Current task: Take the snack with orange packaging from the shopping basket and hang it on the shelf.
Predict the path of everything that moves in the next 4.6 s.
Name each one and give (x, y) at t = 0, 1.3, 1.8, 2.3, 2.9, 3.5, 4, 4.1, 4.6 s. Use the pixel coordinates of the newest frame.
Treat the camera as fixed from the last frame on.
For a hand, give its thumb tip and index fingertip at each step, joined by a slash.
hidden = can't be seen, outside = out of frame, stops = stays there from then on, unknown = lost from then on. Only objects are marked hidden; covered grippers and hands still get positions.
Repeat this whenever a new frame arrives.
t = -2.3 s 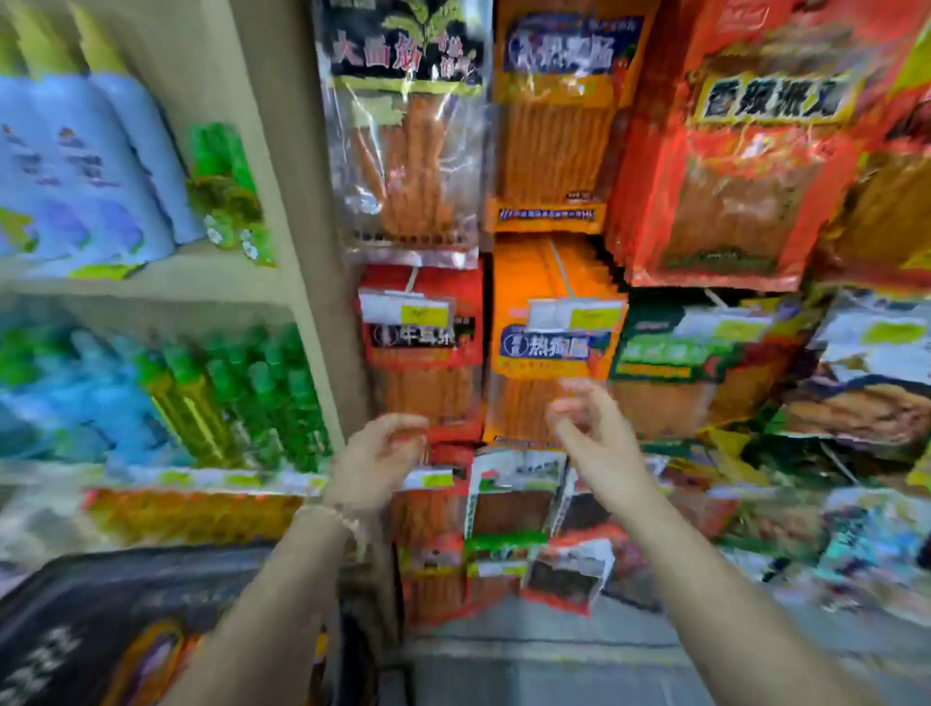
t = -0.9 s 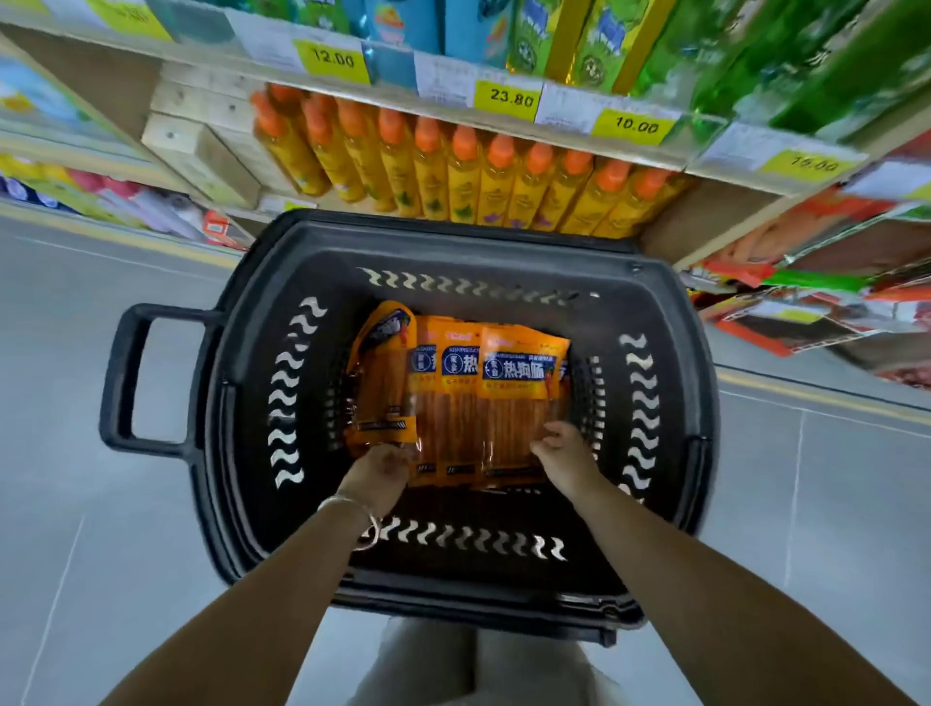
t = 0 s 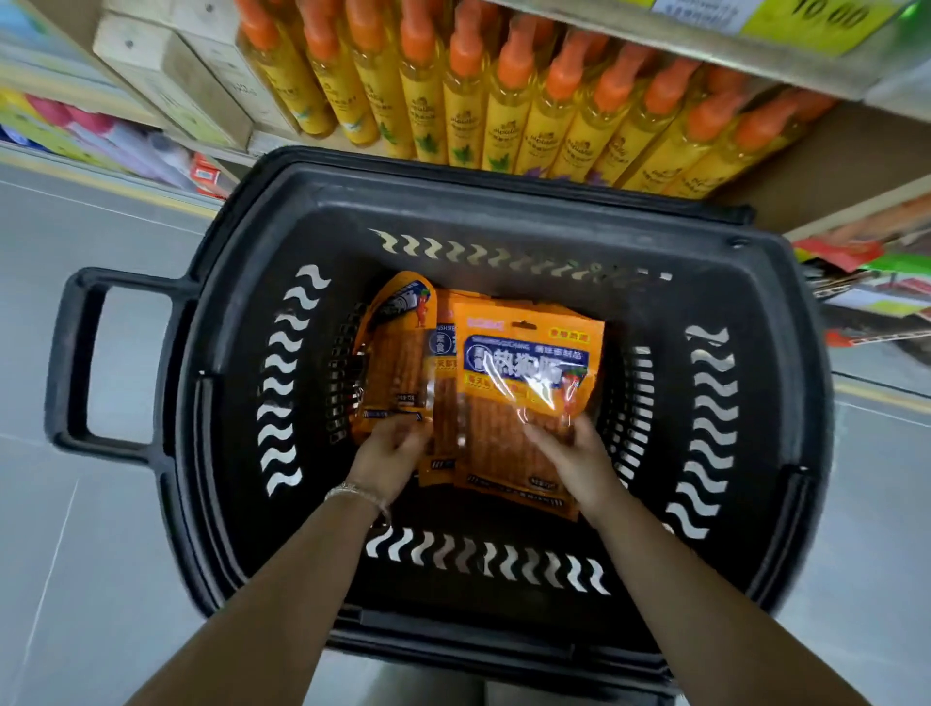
orange snack packet: (524, 405) (538, 418) outside hidden hidden hidden hidden hidden hidden
orange snack packet: (396, 364) (394, 419) hidden hidden hidden hidden hidden hidden hidden
left hand: (436, 426)/(427, 424) (317, 382)/(340, 404) unknown
right hand: (522, 426)/(537, 412) (572, 401)/(572, 399) unknown

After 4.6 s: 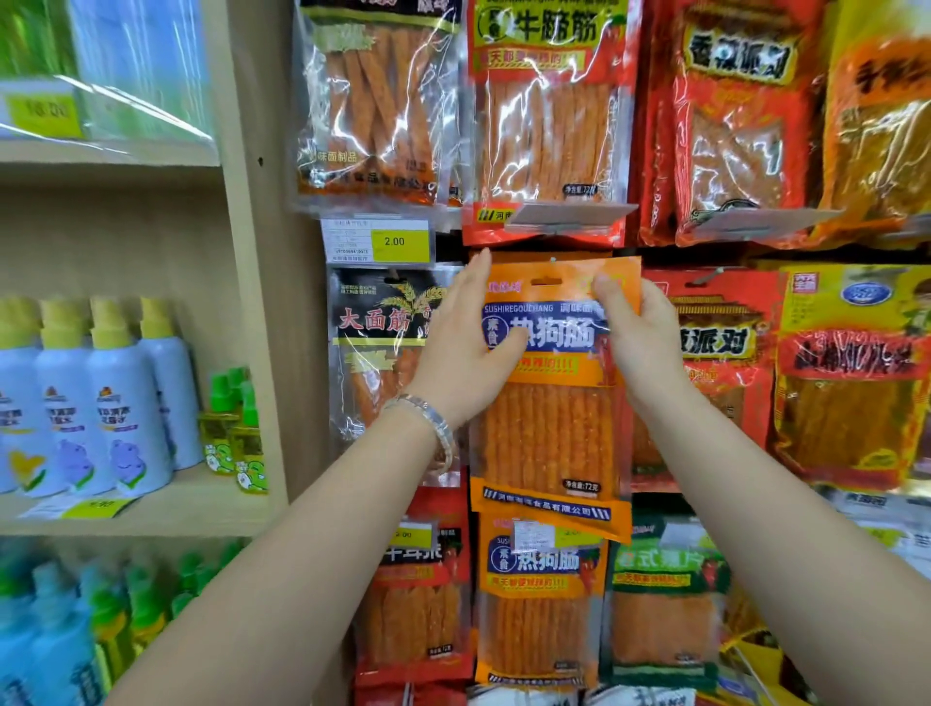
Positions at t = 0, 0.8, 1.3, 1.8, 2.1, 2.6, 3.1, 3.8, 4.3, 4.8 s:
orange snack packet: (553, 393) (547, 357) (528, 347) (527, 337) (500, 406) stops
left hand: (523, 322)/(485, 245) (539, 428)/(527, 352) (543, 432)/(512, 364) (536, 430)/(511, 374) (501, 515)/(513, 474) outside outside outside outside outside
right hand: (599, 274)/(588, 289) (591, 351)/(640, 294) (571, 382)/(547, 333) (557, 380)/(555, 327) (566, 485)/(567, 453) outside outside outside outside outside

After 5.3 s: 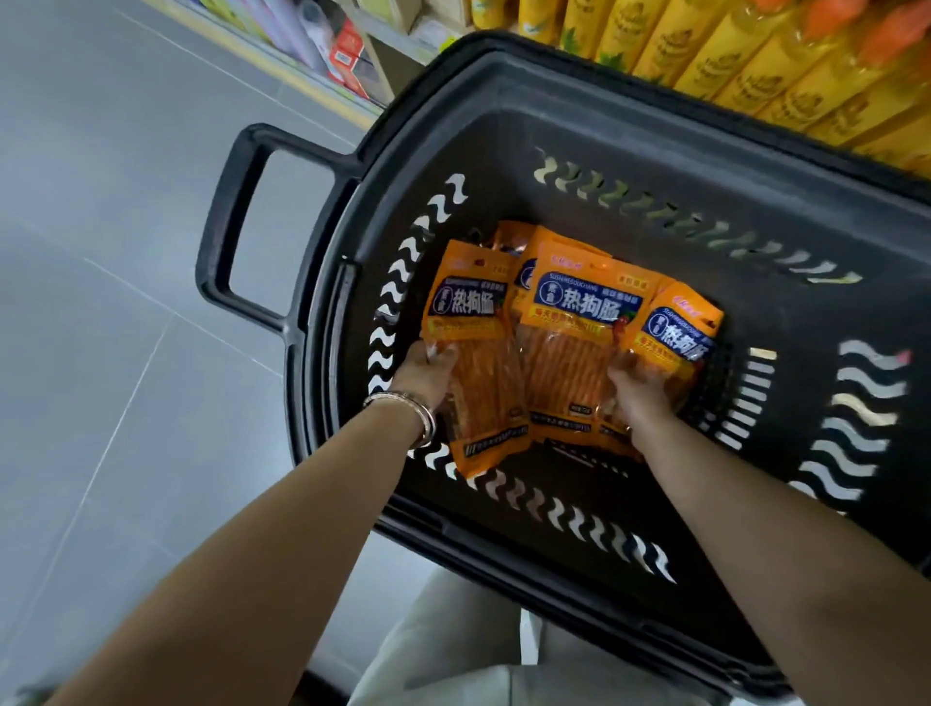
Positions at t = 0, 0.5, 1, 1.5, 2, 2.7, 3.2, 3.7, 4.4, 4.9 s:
orange snack packet: (477, 357) (471, 356) (487, 327) hidden hidden hidden hidden hidden hidden hidden
orange snack packet: (575, 342) (571, 340) (746, 394) outside hidden hidden hidden hidden hidden hidden
left hand: (451, 341)/(442, 345) (449, 343)/(445, 343) (470, 309)/(458, 342) unknown
right hand: (610, 363)/(613, 364) (570, 357)/(587, 367) (794, 418)/(741, 427) unknown

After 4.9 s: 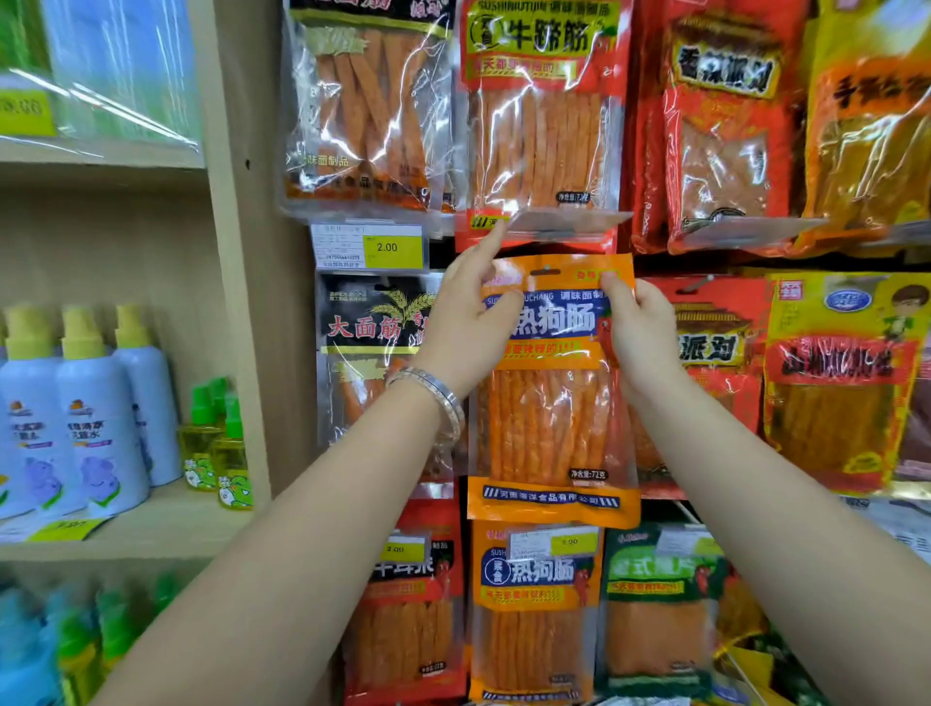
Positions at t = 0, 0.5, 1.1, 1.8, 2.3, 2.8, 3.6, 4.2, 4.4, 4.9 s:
orange snack packet: (553, 390) (539, 366) (521, 354) (513, 388) stops
left hand: (513, 286)/(500, 215) (534, 428)/(520, 355) (538, 431)/(504, 361) (475, 630)/(482, 610) outside outside outside outside outside outside
right hand: (606, 274)/(601, 302) (585, 348)/(617, 299) (554, 362)/(539, 319) (565, 551)/(560, 528) outside outside outside outside outside outside

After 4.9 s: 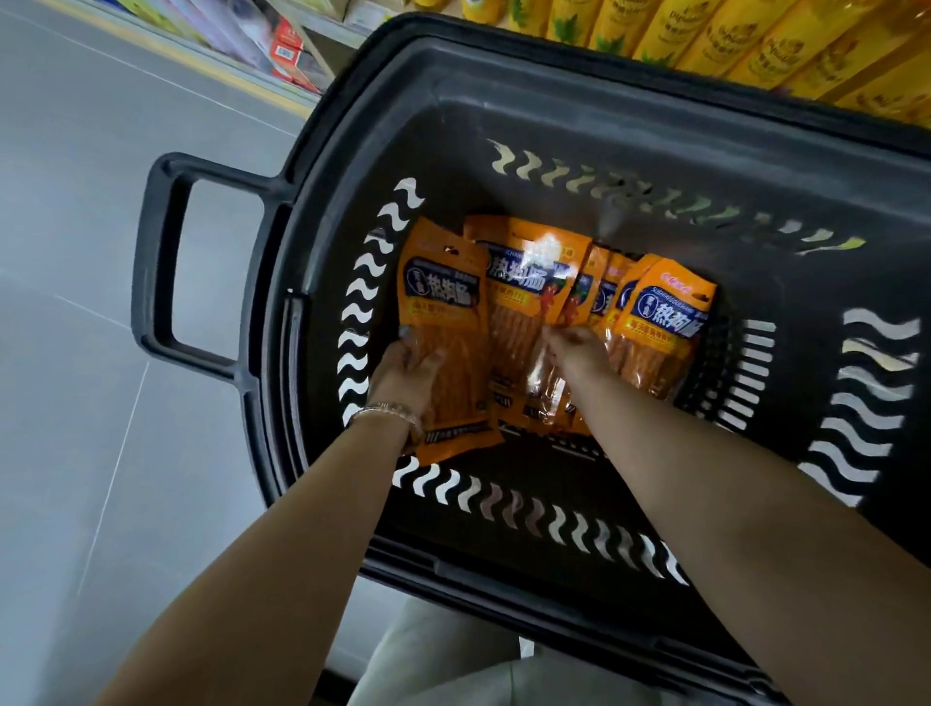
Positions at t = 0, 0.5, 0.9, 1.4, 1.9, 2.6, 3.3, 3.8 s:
orange snack packet: (447, 338) (447, 329) (473, 337) (622, 395) hidden hidden hidden hidden
orange snack packet: (524, 316) (530, 322) (607, 351) outside hidden hidden hidden hidden
left hand: (439, 344)/(418, 337) (439, 343)/(421, 337) (469, 340)/(447, 340) (611, 409)/(563, 429) unknown
right hand: (541, 324)/(547, 334) (546, 312)/(552, 318) (618, 382)/(624, 379) outside unknown

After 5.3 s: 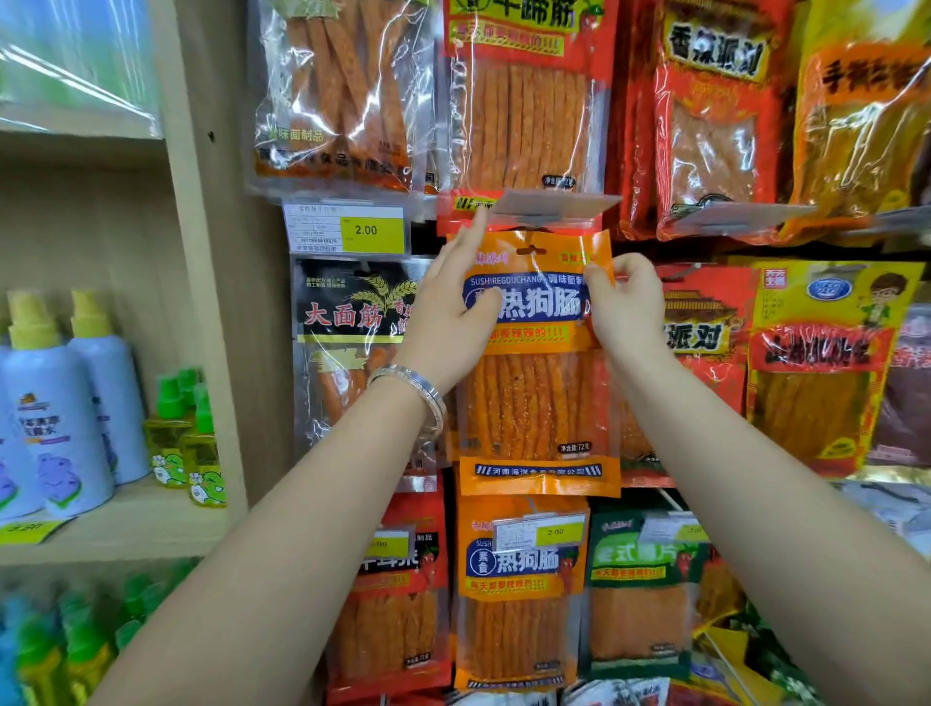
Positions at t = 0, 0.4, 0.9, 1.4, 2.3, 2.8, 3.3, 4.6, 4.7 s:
orange snack packet: (535, 364) (518, 357) (512, 347) (509, 336) hidden hidden hidden hidden hidden
left hand: (490, 283)/(481, 200) (507, 350)/(491, 277) (527, 428)/(490, 361) (520, 410)/(501, 369) outside outside outside outside outside
right hand: (592, 263)/(596, 274) (573, 306)/(608, 268) (532, 363)/(537, 313) (531, 359)/(535, 322) outside outside outside outside outside

